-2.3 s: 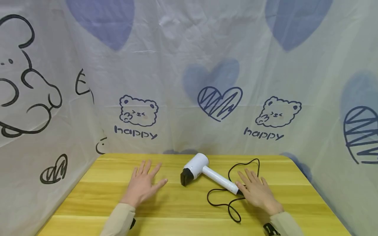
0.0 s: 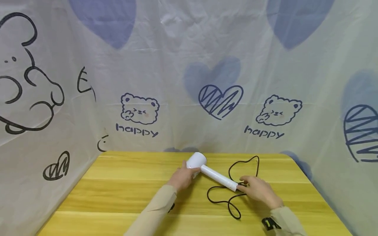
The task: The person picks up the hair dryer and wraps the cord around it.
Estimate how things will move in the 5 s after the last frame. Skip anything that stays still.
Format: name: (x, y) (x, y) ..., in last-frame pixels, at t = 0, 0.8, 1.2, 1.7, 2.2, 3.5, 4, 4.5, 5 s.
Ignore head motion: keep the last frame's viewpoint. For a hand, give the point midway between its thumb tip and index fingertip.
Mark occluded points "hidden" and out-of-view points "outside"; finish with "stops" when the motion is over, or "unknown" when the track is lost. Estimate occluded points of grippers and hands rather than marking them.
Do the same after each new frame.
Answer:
white hair dryer with black cord: (206, 170) (202, 172) (200, 172) (192, 159) (187, 160) (181, 156) (183, 161) (187, 162) (181, 156)
left hand: (195, 170) (190, 163) (187, 167) (179, 158) (174, 156) (168, 154) (171, 157) (174, 156) (169, 153)
right hand: (234, 180) (236, 185) (235, 184) (233, 172) (229, 161) (221, 157) (222, 167) (216, 158) (213, 156)

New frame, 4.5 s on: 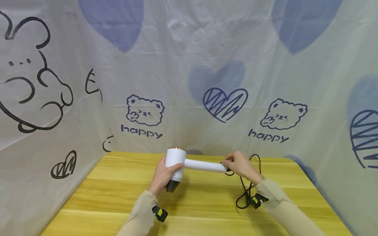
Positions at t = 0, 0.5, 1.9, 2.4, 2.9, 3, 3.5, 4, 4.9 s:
white hair dryer with black cord: (191, 164) (185, 157) (187, 163) (189, 170) (189, 169) (189, 169) (189, 167) (184, 161) (185, 161)
right hand: (219, 160) (217, 158) (226, 160) (222, 152) (218, 151) (218, 152) (219, 151) (219, 158) (218, 172)

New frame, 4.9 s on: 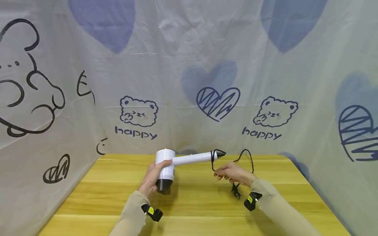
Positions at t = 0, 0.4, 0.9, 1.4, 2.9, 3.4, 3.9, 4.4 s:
white hair dryer with black cord: (180, 161) (183, 166) (185, 168) (184, 166) (178, 160) (180, 162) (184, 167) (185, 170)
right hand: (212, 170) (223, 164) (217, 158) (214, 158) (214, 179) (216, 176) (222, 163) (215, 159)

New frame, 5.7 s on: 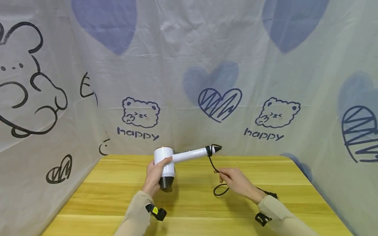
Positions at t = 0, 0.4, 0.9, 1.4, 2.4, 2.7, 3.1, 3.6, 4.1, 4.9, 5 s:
white hair dryer with black cord: (179, 157) (181, 159) (180, 160) (181, 160) (183, 162) (187, 168) (188, 171) (186, 168) (180, 161) (177, 157) (178, 157)
left hand: (169, 156) (171, 157) (170, 159) (171, 159) (173, 161) (177, 163) (178, 164) (174, 162) (167, 158) stops
right hand: (214, 170) (216, 178) (216, 180) (216, 181) (219, 182) (224, 173) (221, 162) (212, 157) (210, 161) (213, 168) (213, 169)

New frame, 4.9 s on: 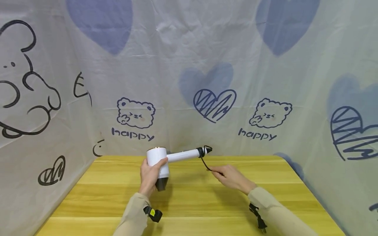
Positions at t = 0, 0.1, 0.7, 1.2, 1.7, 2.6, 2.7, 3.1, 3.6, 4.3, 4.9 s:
white hair dryer with black cord: (172, 157) (174, 157) (177, 158) (180, 163) (185, 166) (184, 169) (183, 168) (178, 158) (177, 157) (176, 154) (180, 158)
left hand: (162, 155) (162, 155) (165, 156) (169, 158) (173, 159) (172, 162) (171, 161) (166, 155) (165, 154) (165, 152) (170, 155)
right hand: (208, 167) (208, 169) (213, 169) (222, 162) (218, 160) (215, 157) (213, 157) (208, 156) (207, 158) (209, 161) (214, 168)

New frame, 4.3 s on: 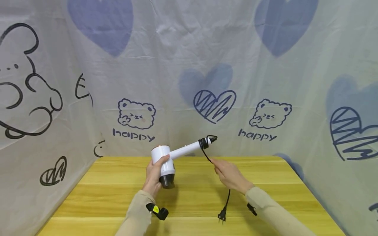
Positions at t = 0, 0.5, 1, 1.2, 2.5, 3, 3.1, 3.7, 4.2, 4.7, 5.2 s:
white hair dryer with black cord: (176, 154) (181, 158) (185, 163) (184, 165) (184, 169) (185, 170) (186, 170) (182, 166) (178, 162) (178, 160) (179, 159)
left hand: (166, 153) (170, 156) (173, 159) (172, 160) (172, 163) (172, 163) (173, 164) (169, 162) (166, 159) (165, 157) (168, 157)
right hand: (209, 161) (214, 168) (221, 158) (218, 153) (208, 154) (207, 156) (207, 157) (208, 156) (209, 161) (207, 174) (210, 175)

